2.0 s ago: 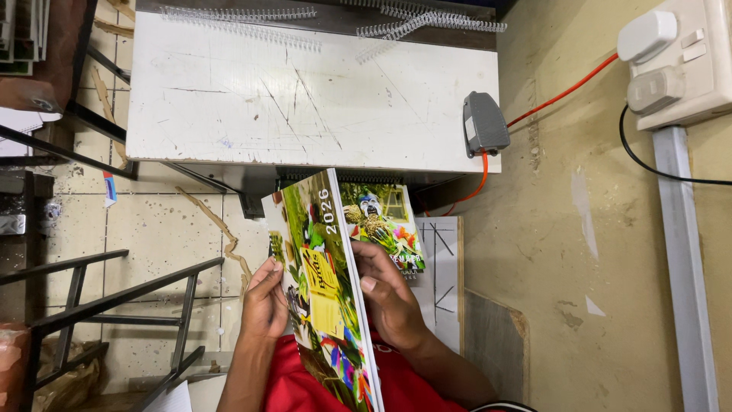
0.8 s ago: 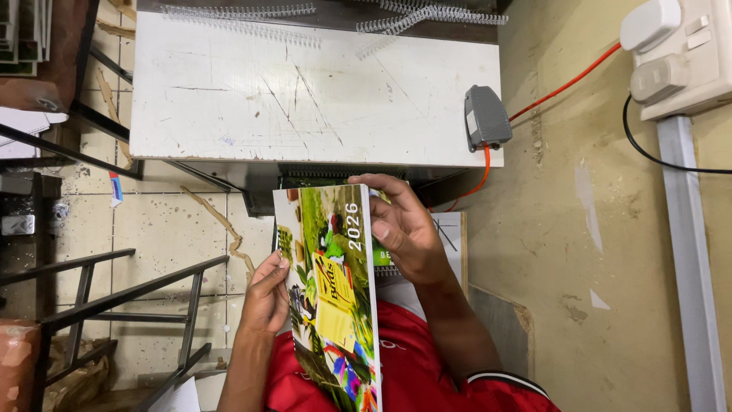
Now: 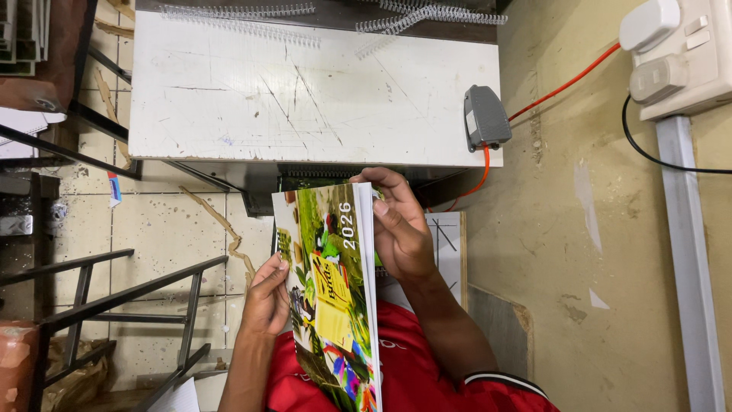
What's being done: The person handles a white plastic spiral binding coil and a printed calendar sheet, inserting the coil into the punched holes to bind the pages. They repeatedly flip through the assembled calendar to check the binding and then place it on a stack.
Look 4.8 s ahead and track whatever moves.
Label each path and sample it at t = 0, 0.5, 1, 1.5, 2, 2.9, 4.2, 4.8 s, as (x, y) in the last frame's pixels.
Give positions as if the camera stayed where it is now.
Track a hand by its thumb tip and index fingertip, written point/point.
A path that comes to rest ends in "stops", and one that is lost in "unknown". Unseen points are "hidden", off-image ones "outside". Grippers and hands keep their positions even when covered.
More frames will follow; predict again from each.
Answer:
2026 bird calendar: (329, 294) (325, 292) (323, 244) (334, 233) (353, 261) (356, 114) (323, 149) (323, 151)
white spiral binding coil: (238, 10) (238, 10) (238, 10) (238, 10) (238, 10) (238, 10) (220, 5) (264, 8)
white spiral binding coil: (252, 29) (252, 29) (252, 29) (252, 29) (252, 29) (252, 29) (252, 29) (290, 15)
left hand: (282, 263)/(292, 254) (270, 265)/(278, 256) (269, 251)/(255, 236) (279, 229)/(281, 212) (315, 233)/(322, 222) (286, 131)/(260, 101) (282, 186)/(285, 182) (281, 186)/(284, 182)
right hand: (381, 206)/(371, 176) (365, 262)/(405, 199) (604, 271)/(644, 219) (378, 230)/(389, 187) (415, 229)/(410, 184) (417, 149)/(429, 126) (255, 24)/(250, 31) (298, 38)/(295, 18)

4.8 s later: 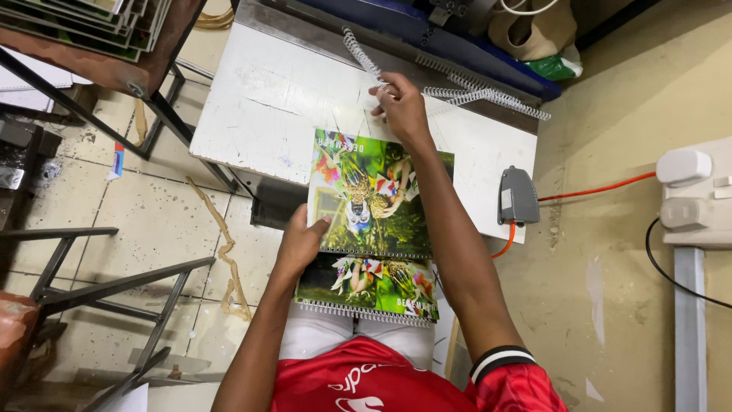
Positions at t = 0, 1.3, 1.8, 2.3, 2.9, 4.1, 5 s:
white spiral binding coil: (368, 63) (432, 284) (438, 267) (418, 274) (358, 255) (381, 258) (383, 262)
white spiral binding coil: (366, 63) (394, 247) (390, 266) (299, 117) (279, 113) stops
left hand: (327, 218)/(329, 213) (401, 275)/(409, 244) (402, 283)/(409, 251) (290, 136)/(290, 119) (279, 194)/(283, 192) (309, 242)/(309, 243) (322, 250)/(314, 244)
right hand: (380, 91)/(381, 73) (424, 283)/(408, 271) (413, 299)/(414, 281) (420, 285)/(418, 264) (343, 256)/(337, 242) (387, 258)/(381, 266) (424, 256)/(423, 262)

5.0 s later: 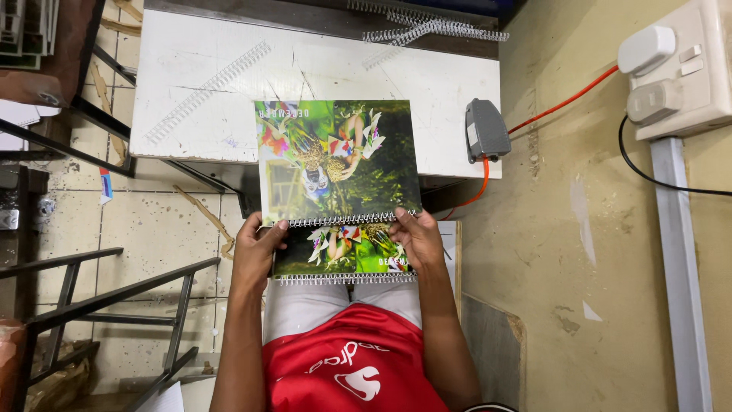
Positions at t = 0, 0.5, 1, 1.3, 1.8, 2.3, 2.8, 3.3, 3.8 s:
2026 bird calendar: (337, 162) (338, 172) (346, 238) (344, 229) (341, 234) stops
2026 bird calendar: hidden hidden hidden hidden outside outside (162, 104) (335, 199) (327, 251)
white spiral binding coil: (345, 220) (333, 235) (353, 291) (348, 273) (341, 277) stops
left hand: (286, 221)/(279, 217) (290, 226)/(286, 235) (295, 284)/(307, 297) (287, 263)/(303, 286) outside outside (250, 208)/(241, 195) (268, 237)/(270, 220) (281, 249)/(280, 239)
right hand: (397, 208)/(400, 214) (396, 231)/(396, 236) (413, 280)/(422, 269) (411, 266)/(415, 258) (411, 260)/(412, 253) (406, 259)/(405, 249) (329, 157)/(293, 135) (371, 252)/(364, 229) (388, 268)/(375, 243)

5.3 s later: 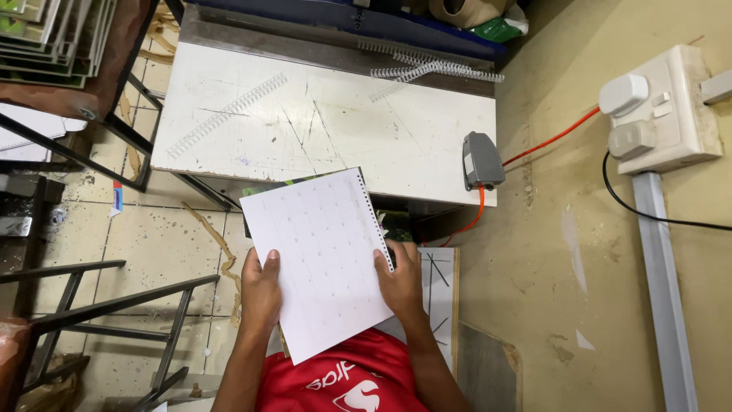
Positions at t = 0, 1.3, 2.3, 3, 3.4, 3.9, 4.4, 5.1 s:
2026 bird calendar: (320, 261) (378, 139) (371, 134) (347, 192) (349, 187) (349, 189) stops
white spiral binding coil: (228, 114) (228, 114) (228, 114) (220, 116) (268, 222) (326, 248) (346, 251) (358, 248)
left hand: (273, 252)/(277, 243) (310, 152)/(300, 126) (310, 172)/(302, 160) (292, 228)/(282, 222) (275, 237)/(287, 234) (283, 246)/(288, 242) (296, 254)/(296, 256) (299, 248)/(298, 252)
right hand: (379, 251)/(385, 242) (450, 164)/(456, 150) (415, 177)/(434, 156) (214, 118)/(213, 115) (277, 211)/(266, 204) (342, 246)/(332, 238) (347, 244)/(346, 229) (351, 246)/(350, 255)

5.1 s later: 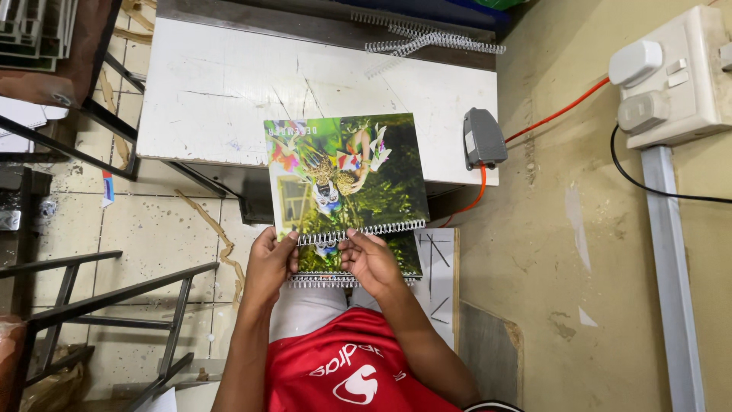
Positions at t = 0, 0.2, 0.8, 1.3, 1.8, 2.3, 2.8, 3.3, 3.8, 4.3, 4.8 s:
2026 bird calendar: (345, 177) (345, 176) (344, 174) (344, 180) (342, 224) (342, 321) (355, 235) stops
2026 bird calendar: hidden hidden hidden hidden hidden hidden hidden outside outside outside (279, 170)
white spiral binding coil: (357, 232) (356, 233) (352, 231) (350, 237) (330, 282) (277, 298) (348, 187) stops
left hand: (296, 234)/(295, 239) (289, 232)/(288, 238) (290, 237)/(286, 235) (285, 231)/(283, 228) (269, 250)/(265, 240) (315, 263)/(305, 237) (263, 210)/(262, 200) outside outside outside (294, 269)/(282, 248)
right hand: (349, 231)/(348, 239) (372, 227)/(372, 235) (404, 219)/(405, 221) (410, 223)/(416, 210) (401, 295)/(395, 297) (415, 289)/(399, 283) (389, 276)/(383, 281) (392, 277)/(381, 278) (387, 272)/(378, 274) (373, 269)/(362, 272) (298, 196)/(300, 181)

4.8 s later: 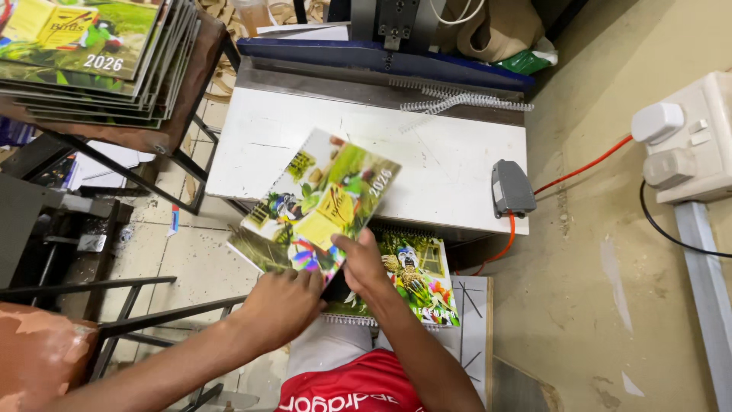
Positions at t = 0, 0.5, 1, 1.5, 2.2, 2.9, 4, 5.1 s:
2026 bird calendar: (315, 212) (337, 283) (327, 266) (338, 275) (334, 278) (388, 164) (377, 204) (359, 199)
bunch of white binding coils: (462, 100) (462, 100) (462, 100) (462, 100) (462, 100) (462, 100) (459, 99) (373, 235)
left hand: (321, 303)/(312, 282) (282, 277)/(289, 276) (279, 271)/(284, 266) (286, 274)/(286, 272) (308, 282)/(334, 283) (329, 174)/(325, 158) (334, 228)/(330, 222) (369, 222)/(371, 204)
right hand: (330, 236)/(333, 222) (385, 273)/(352, 256) (568, 272)/(552, 253) (388, 261)/(394, 248) (414, 238)/(408, 225) (449, 205)/(459, 193) (474, 120)/(472, 98) (392, 242)/(386, 232)

